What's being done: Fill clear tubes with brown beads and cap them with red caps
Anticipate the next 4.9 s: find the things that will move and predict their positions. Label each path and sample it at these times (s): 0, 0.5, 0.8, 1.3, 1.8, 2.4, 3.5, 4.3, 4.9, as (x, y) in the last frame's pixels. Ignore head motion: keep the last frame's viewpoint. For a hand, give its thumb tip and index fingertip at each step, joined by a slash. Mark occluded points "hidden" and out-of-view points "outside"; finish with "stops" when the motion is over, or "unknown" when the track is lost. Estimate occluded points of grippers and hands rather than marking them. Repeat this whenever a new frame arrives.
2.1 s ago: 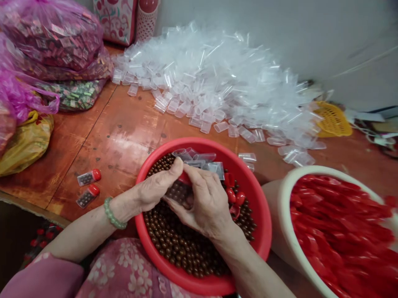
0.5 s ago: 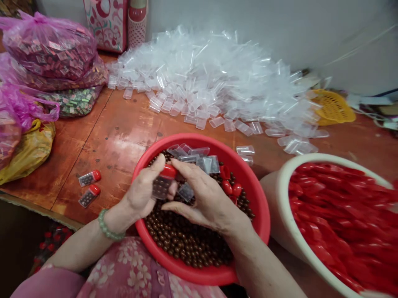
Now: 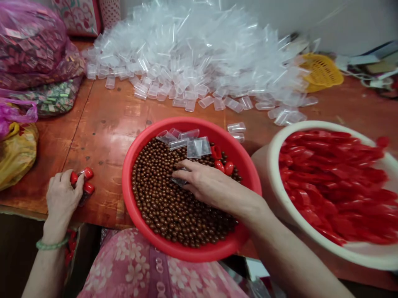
clear bead tube with red cap: (73, 180) (68, 188) stops
clear plastic tube: (180, 180) (176, 182) (174, 183) (169, 187) (172, 185) (166, 178) (162, 174) (149, 163) (155, 168)
red plastic cap: (216, 155) (216, 155) (216, 155) (216, 155) (216, 155) (216, 155) (177, 178) (161, 158) (163, 153)
left hand: (83, 177)/(77, 174) (113, 195)/(106, 172) (162, 210)/(159, 182) (169, 200)/(161, 162) (177, 190)/(182, 173) (171, 183)/(177, 176) (174, 180)/(174, 173) (159, 168)/(160, 160) (158, 170)/(164, 162)
right hand: (186, 181)/(172, 179) (181, 185)/(176, 189) (172, 200)/(161, 197) (175, 196)/(157, 181) (181, 191)/(172, 189) (234, 158)/(222, 159) (188, 172)/(185, 172) (161, 166)/(164, 156) (159, 158)/(162, 149)

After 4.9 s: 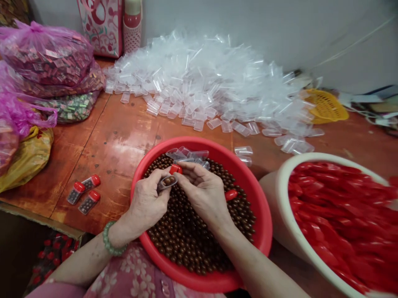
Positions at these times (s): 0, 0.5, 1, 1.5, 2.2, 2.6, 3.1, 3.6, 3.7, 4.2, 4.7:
clear plastic tube: (166, 183) (177, 193) (175, 191) (177, 189) (170, 186) (167, 186) (166, 198) (147, 213) (138, 210) (105, 197) (84, 188)
red plastic cap: (176, 170) (198, 165) (183, 181) (198, 171) (173, 176) (171, 179) (170, 186) (150, 204) (143, 200) (114, 192) (94, 187)
left hand: (170, 186)/(176, 179) (186, 200)/(187, 196) (194, 202)/(187, 200) (191, 197)/(188, 191) (186, 192)/(181, 195) (186, 194)/(180, 197) (170, 174)/(179, 182) (157, 192)/(165, 205) (134, 190)/(147, 201) (103, 164)/(100, 158) (164, 127)/(163, 126)
right hand: (172, 174)/(174, 165) (195, 165)/(194, 158) (182, 185)/(179, 179) (194, 175)/(196, 167) (161, 208)/(170, 171) (165, 196)/(167, 173) (162, 201)/(164, 177) (158, 210)/(145, 199) (156, 208)/(147, 191) (186, 191)/(181, 181) (205, 169)/(194, 158)

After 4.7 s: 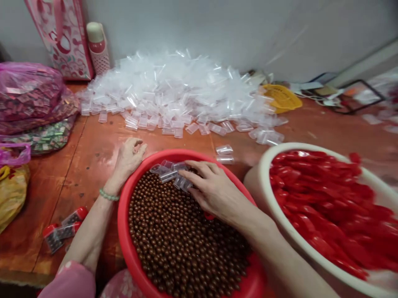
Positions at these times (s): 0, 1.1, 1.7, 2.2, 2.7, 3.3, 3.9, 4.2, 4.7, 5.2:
clear plastic tube: (168, 175) (168, 190) hidden hidden hidden hidden (174, 215) (172, 213) (168, 211) (167, 211)
clear plastic tube: (181, 181) (182, 180) (191, 216) (195, 225) (193, 234) (189, 247) (201, 237) (191, 243) (192, 250) (183, 244)
shiny clear plastic tube: (186, 185) (183, 194) (185, 189) stops
left hand: (144, 145)/(144, 143) (167, 194)/(170, 193) (149, 199)/(147, 203) (150, 203)/(150, 204) (157, 213)/(155, 212) (162, 226)/(172, 232) (175, 230)/(189, 213) (177, 230)/(188, 205) (174, 224)/(180, 197) (179, 227)/(182, 201)
right hand: (191, 183)/(178, 173) (181, 183)/(175, 176) (187, 214)/(188, 214) (203, 227)/(185, 225) (192, 232)/(191, 243) (186, 246)/(184, 252) (184, 239)/(182, 236) (177, 244)/(178, 240) (180, 247)/(179, 243) (192, 248)/(174, 226)

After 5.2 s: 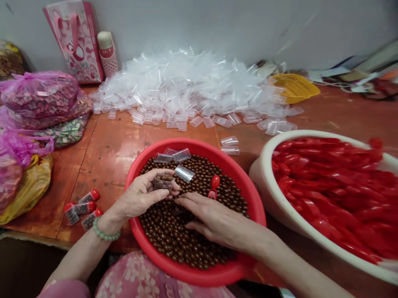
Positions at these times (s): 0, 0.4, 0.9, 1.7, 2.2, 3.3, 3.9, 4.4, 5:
red plastic cap: (215, 185) (215, 185) (213, 187) (211, 190) (203, 193) (192, 197) (186, 190) (176, 166) (163, 175)
clear plastic tube: (164, 184) (160, 183) (163, 187) (160, 178) (165, 195) (163, 187) (158, 183) (160, 183) (160, 187)
left hand: (171, 193)/(176, 175) (165, 198)/(172, 170) (172, 198)/(182, 183) (165, 184)/(170, 172) (171, 201)/(180, 183) (185, 197)/(174, 184) (149, 165)/(172, 173) (170, 194)/(178, 175) (178, 192)/(180, 192)
right hand: (189, 222)/(173, 204) (185, 217)/(174, 209) (174, 193)/(163, 186) (202, 180)/(200, 180) (200, 196)/(196, 193) (193, 201)/(179, 192) (186, 193)/(187, 186) (179, 167)/(187, 162) (168, 176)/(171, 174)

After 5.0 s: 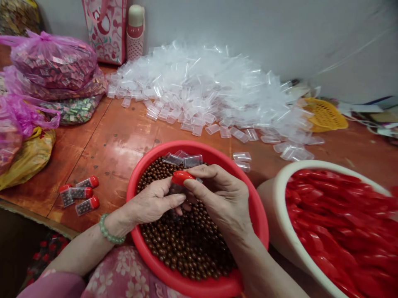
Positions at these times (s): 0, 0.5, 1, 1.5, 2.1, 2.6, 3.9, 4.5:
red plastic cap: (183, 177) (182, 180) (181, 184) (178, 181) (172, 178) (167, 178) (89, 158) (89, 158)
clear plastic tube: (177, 190) (176, 188) (175, 193) (174, 189) (168, 191) (164, 191) (82, 161) (82, 161)
clear plastic tube: hidden hidden hidden hidden hidden hidden (190, 188) (179, 199)
left hand: (195, 198)/(192, 198) (190, 197)/(188, 198) (188, 201)/(185, 204) (189, 192)/(189, 196) (170, 163)/(187, 180) (162, 168)/(176, 176) (172, 197)/(175, 180) (174, 204)/(180, 177)
right hand: (186, 179)/(189, 177) (186, 186)/(179, 175) (184, 192)/(176, 179) (166, 198)/(170, 169) (161, 199)/(165, 167) (155, 202)/(156, 170) (187, 198)/(185, 181) (182, 211)/(174, 187)

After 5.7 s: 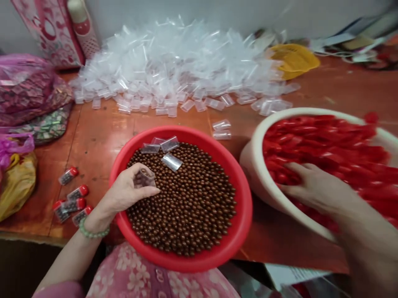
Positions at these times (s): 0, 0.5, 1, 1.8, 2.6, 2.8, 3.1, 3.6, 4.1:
clear plastic tube: (145, 178) (150, 169) (154, 169) (144, 175) (142, 178) (142, 179) (139, 176) (132, 172) (140, 176)
handful of red caps: hidden hidden (307, 160) (181, 178) (165, 186) stops
left hand: (162, 189)/(152, 181) (152, 181)/(159, 162) (159, 179)/(163, 164) (151, 180)/(153, 170) (150, 184)/(153, 174) (153, 189)/(154, 177) (151, 188)/(153, 174) (145, 181)/(148, 171) (153, 185)/(154, 173)

